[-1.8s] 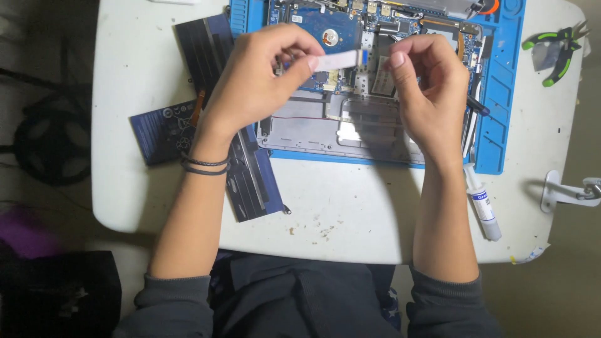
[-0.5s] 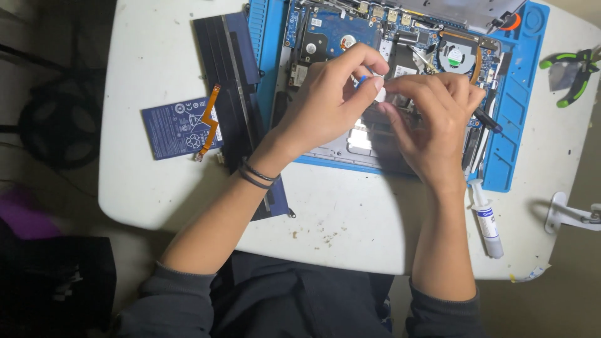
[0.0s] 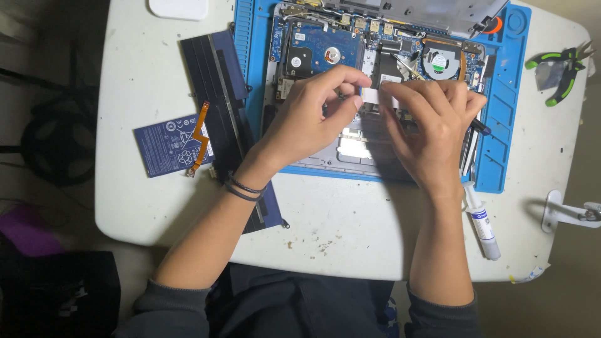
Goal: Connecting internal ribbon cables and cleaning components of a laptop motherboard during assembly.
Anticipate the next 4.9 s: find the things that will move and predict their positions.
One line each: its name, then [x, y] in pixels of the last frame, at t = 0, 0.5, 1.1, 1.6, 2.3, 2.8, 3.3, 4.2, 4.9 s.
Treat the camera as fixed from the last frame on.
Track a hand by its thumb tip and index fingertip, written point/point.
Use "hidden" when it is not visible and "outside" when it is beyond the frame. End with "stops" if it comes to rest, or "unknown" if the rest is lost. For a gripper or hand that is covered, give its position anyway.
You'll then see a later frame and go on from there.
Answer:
white ribbon cable with blue ends: [371, 96] [372, 103] [371, 109] [363, 107] [383, 96] [380, 99] [383, 101] [348, 75] [433, 99]
left hand: [358, 100]/[367, 87] [367, 111]/[369, 100] [367, 109]/[371, 100] [352, 107]/[361, 103] [343, 102]/[345, 92] [360, 103]/[365, 97] [372, 108]/[369, 93] [347, 84]/[332, 84] [428, 108]/[440, 85]
right hand: [383, 99]/[384, 92] [371, 106]/[371, 97] [386, 103]/[378, 93] [375, 92]/[375, 98] [387, 96]/[388, 91] [381, 104]/[382, 96] [381, 107]/[386, 95] [509, 115]/[502, 101] [491, 122]/[482, 125]

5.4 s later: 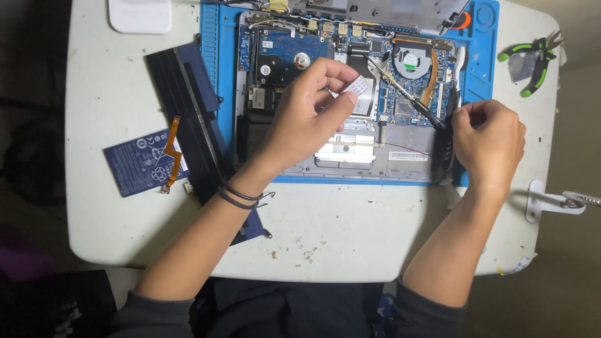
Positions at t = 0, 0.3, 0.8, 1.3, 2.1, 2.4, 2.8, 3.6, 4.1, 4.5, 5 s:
white ribbon cable with blue ends: [354, 89] [356, 89] [336, 74] [322, 77] [331, 89] [321, 81] [322, 83] [323, 75] [320, 79] [307, 81] [336, 95]
black and white toothbrush: [454, 105] [501, 77] [416, 92] [389, 102] [404, 107] [407, 110] [390, 115] [413, 105] [396, 97] [391, 91] [382, 93]
left hand: [353, 98]/[354, 83] [356, 96]/[360, 83] [337, 81]/[351, 75] [330, 76]/[348, 71] [326, 90]/[343, 89] [318, 83]/[336, 70] [319, 85]/[337, 73] [320, 84]/[338, 78] [320, 87]/[334, 83] [306, 70]/[320, 52] [345, 113]/[324, 63]
right hand: [467, 114]/[458, 117] [507, 89]/[503, 95] [429, 99]/[421, 108] [405, 104]/[397, 112] [421, 107]/[413, 113] [425, 108]/[418, 114] [409, 113]/[399, 117] [434, 105]/[428, 110] [418, 97]/[410, 105] [401, 100]/[397, 102] [351, 117]/[352, 110]

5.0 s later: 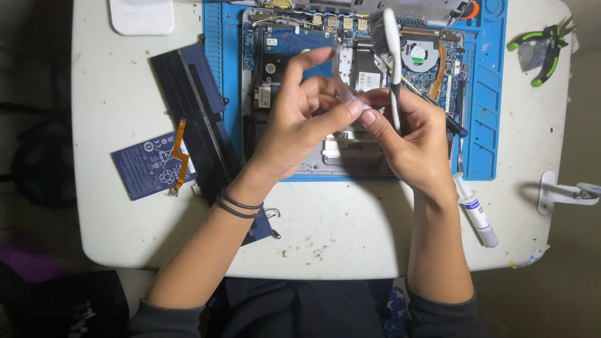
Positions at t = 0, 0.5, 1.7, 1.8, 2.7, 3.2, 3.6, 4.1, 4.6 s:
white ribbon cable with blue ends: [346, 89] [373, 115] [312, 79] [309, 79] [311, 83] [313, 82] [319, 77] [315, 83] [311, 74]
black and white toothbrush: [395, 86] [396, 105] [396, 93] [385, 98] [386, 97] [395, 90] [380, 96] [367, 101] [381, 96]
left hand: [355, 108]/[332, 57] [371, 117]/[376, 108] [310, 69]/[296, 55] [311, 70]/[296, 55] [311, 72]/[292, 61] [314, 71]/[292, 65] [318, 75]/[298, 67] [321, 80]/[298, 63] [312, 72]/[288, 68]
right hand: [361, 112]/[361, 105] [369, 123]/[393, 103] [401, 99]/[405, 99] [393, 102]/[398, 103] [395, 102]/[397, 103] [404, 96]/[404, 96] [390, 100]/[391, 100] [379, 105]/[378, 101] [392, 99]/[392, 99]

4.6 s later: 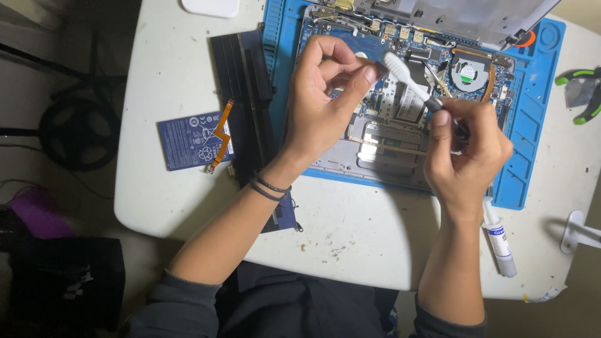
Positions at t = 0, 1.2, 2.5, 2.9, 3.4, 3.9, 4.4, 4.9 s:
white ribbon cable with blue ends: [372, 73] [356, 101] [344, 70] [342, 68] [384, 89] [413, 90] [417, 103] [416, 107]
black and white toothbrush: [435, 106] [453, 107] [425, 130] [515, 111] [504, 119] stops
left hand: [374, 72]/[350, 65] [373, 73]/[378, 61] [338, 45]/[342, 31] [336, 42]/[339, 32] [374, 71]/[369, 61] [365, 90]/[378, 81] [350, 105]/[381, 100] [355, 107]/[381, 101]
right hand: [444, 111]/[442, 111] [463, 114]/[463, 113] [424, 130]/[423, 134] [521, 118]/[526, 116] [435, 111]/[446, 99] [420, 102]/[422, 95] [428, 115]/[423, 101] [426, 115]/[422, 102]

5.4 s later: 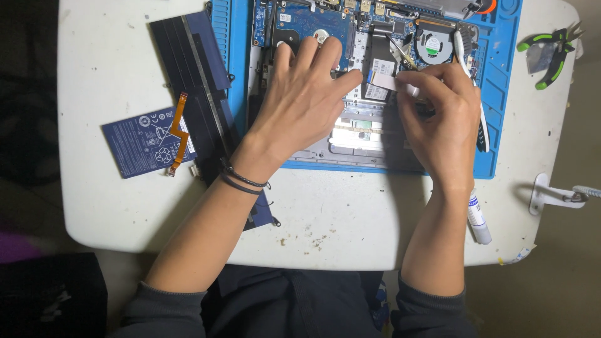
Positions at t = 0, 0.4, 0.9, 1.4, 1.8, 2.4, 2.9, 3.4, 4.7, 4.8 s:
white ribbon cable with blue ends: [389, 83] [389, 83] [382, 84] [369, 70] [340, 50] [341, 58] [357, 79] [373, 82] [371, 89] [371, 89]
left hand: [325, 88]/[342, 84] [324, 85]/[334, 89] [329, 79]/[338, 71] [349, 80]/[349, 64] [325, 56]/[324, 41] [327, 66]/[324, 49] [350, 81]/[355, 59] [354, 81]/[360, 59] [361, 91]/[367, 66] [364, 89]/[366, 71]
right hand: [402, 87]/[397, 80] [403, 86]/[397, 80] [395, 90]/[385, 80] [444, 73]/[459, 42] [428, 60]/[409, 54] [412, 59]/[412, 48] [357, 84]/[367, 67] [369, 94]/[392, 66] [382, 92]/[381, 95] [383, 91]/[381, 94]

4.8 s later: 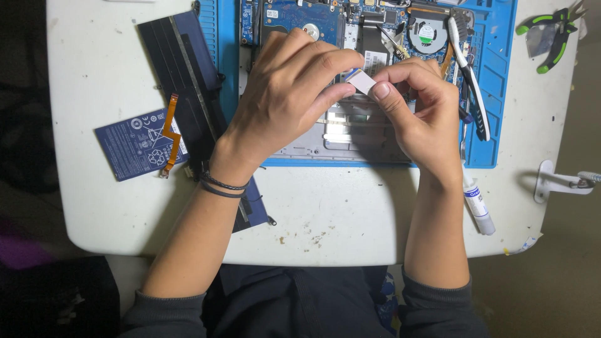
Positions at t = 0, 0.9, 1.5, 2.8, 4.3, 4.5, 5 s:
white ribbon cable with blue ends: [362, 83] [351, 77] [373, 86] [390, 80] [344, 78] stops
left hand: [355, 83]/[355, 65] [358, 88]/[337, 69] [317, 75]/[315, 77] [350, 108]/[361, 88] [324, 84]/[326, 70] [323, 83]/[320, 72] [324, 84]/[316, 78]
right hand: [375, 84]/[374, 87] [348, 89]/[354, 74] [376, 91]/[379, 79] [399, 65]/[413, 72] [350, 72]/[347, 70] [345, 74]/[341, 71] [344, 74]/[343, 70]

